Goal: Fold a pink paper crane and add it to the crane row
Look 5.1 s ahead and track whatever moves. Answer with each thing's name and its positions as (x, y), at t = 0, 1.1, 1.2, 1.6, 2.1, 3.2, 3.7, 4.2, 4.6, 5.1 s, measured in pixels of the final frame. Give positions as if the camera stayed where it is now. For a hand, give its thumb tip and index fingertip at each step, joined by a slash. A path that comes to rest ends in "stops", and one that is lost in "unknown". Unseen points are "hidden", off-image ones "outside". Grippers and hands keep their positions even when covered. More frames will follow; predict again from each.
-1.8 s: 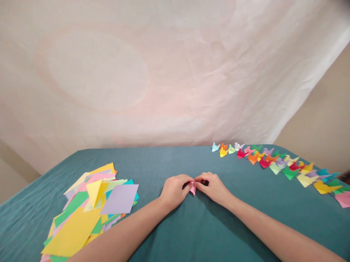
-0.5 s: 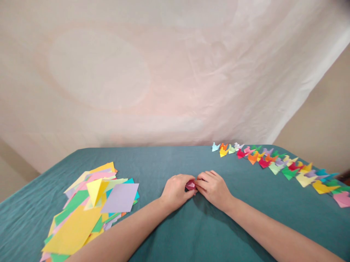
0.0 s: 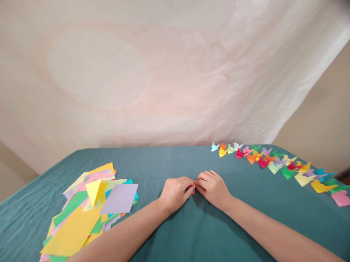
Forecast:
left hand: (193, 188)/(194, 192) (195, 191)/(198, 188) (193, 188)/(198, 185) (192, 189)/(197, 189) (190, 190)/(196, 189) (193, 196)/(200, 185) (189, 188)/(194, 184) (187, 189)/(194, 184) (189, 190)/(194, 184) (195, 191)/(196, 185)
right hand: (196, 183)/(196, 186) (201, 184)/(193, 184) (201, 185)/(194, 185) (198, 187)/(196, 190) (199, 195)/(197, 198) (200, 193)/(196, 193) (199, 190)/(194, 189) stops

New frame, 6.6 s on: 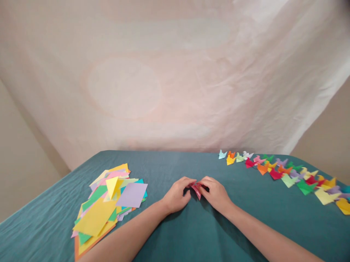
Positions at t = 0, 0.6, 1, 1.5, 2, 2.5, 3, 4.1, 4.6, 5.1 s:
left hand: (189, 192)/(199, 183) (191, 184)/(198, 184) (194, 186)/(199, 185) (192, 186)/(198, 185) (193, 191)/(200, 188) (194, 192)/(200, 188) (193, 191)/(198, 188) (201, 190)/(201, 187) stops

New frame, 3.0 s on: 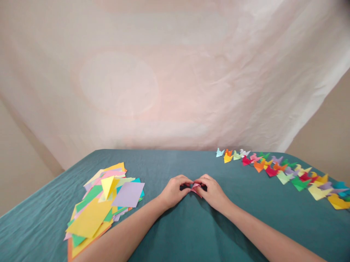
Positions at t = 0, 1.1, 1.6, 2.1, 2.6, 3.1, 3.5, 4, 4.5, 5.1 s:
left hand: (191, 189)/(196, 186) (198, 189)/(199, 185) (199, 187)/(199, 185) (198, 187)/(199, 185) (197, 189)/(199, 185) (198, 189)/(199, 185) (195, 192)/(201, 185) (199, 188)/(200, 185) (200, 185)/(199, 185) (199, 183)/(199, 184)
right hand: (197, 186)/(193, 185) (199, 187)/(196, 187) (201, 185)/(197, 186) (202, 183)/(200, 184) (201, 183)/(199, 184) (199, 184)/(197, 183) (200, 184)/(197, 184) (200, 183)/(198, 183) stops

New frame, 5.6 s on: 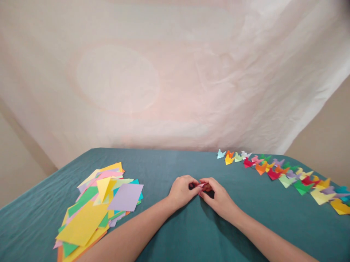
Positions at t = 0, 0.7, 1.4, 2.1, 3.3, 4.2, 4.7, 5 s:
left hand: (201, 186)/(201, 187) (199, 189)/(200, 188) (200, 188)/(200, 189) (200, 187)/(203, 188) (196, 189)/(195, 192) (193, 189)/(197, 190) (195, 189)/(195, 191) (196, 190)/(194, 190)
right hand: (202, 191)/(200, 184) (203, 193)/(200, 184) (201, 189)/(200, 189) (202, 188)/(199, 189) (200, 190)/(197, 191) stops

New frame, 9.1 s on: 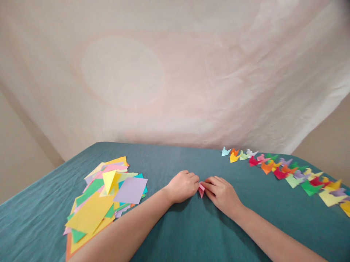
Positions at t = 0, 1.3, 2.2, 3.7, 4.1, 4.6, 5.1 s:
left hand: (198, 187)/(194, 189) (192, 184)/(200, 185) (194, 187)/(198, 188) (194, 187)/(201, 187) stops
right hand: (205, 188)/(200, 186) (206, 192)/(200, 191) (210, 195)/(199, 193) (218, 206)/(200, 201) (219, 198)/(201, 200) (208, 189)/(201, 192) (207, 195)/(200, 196)

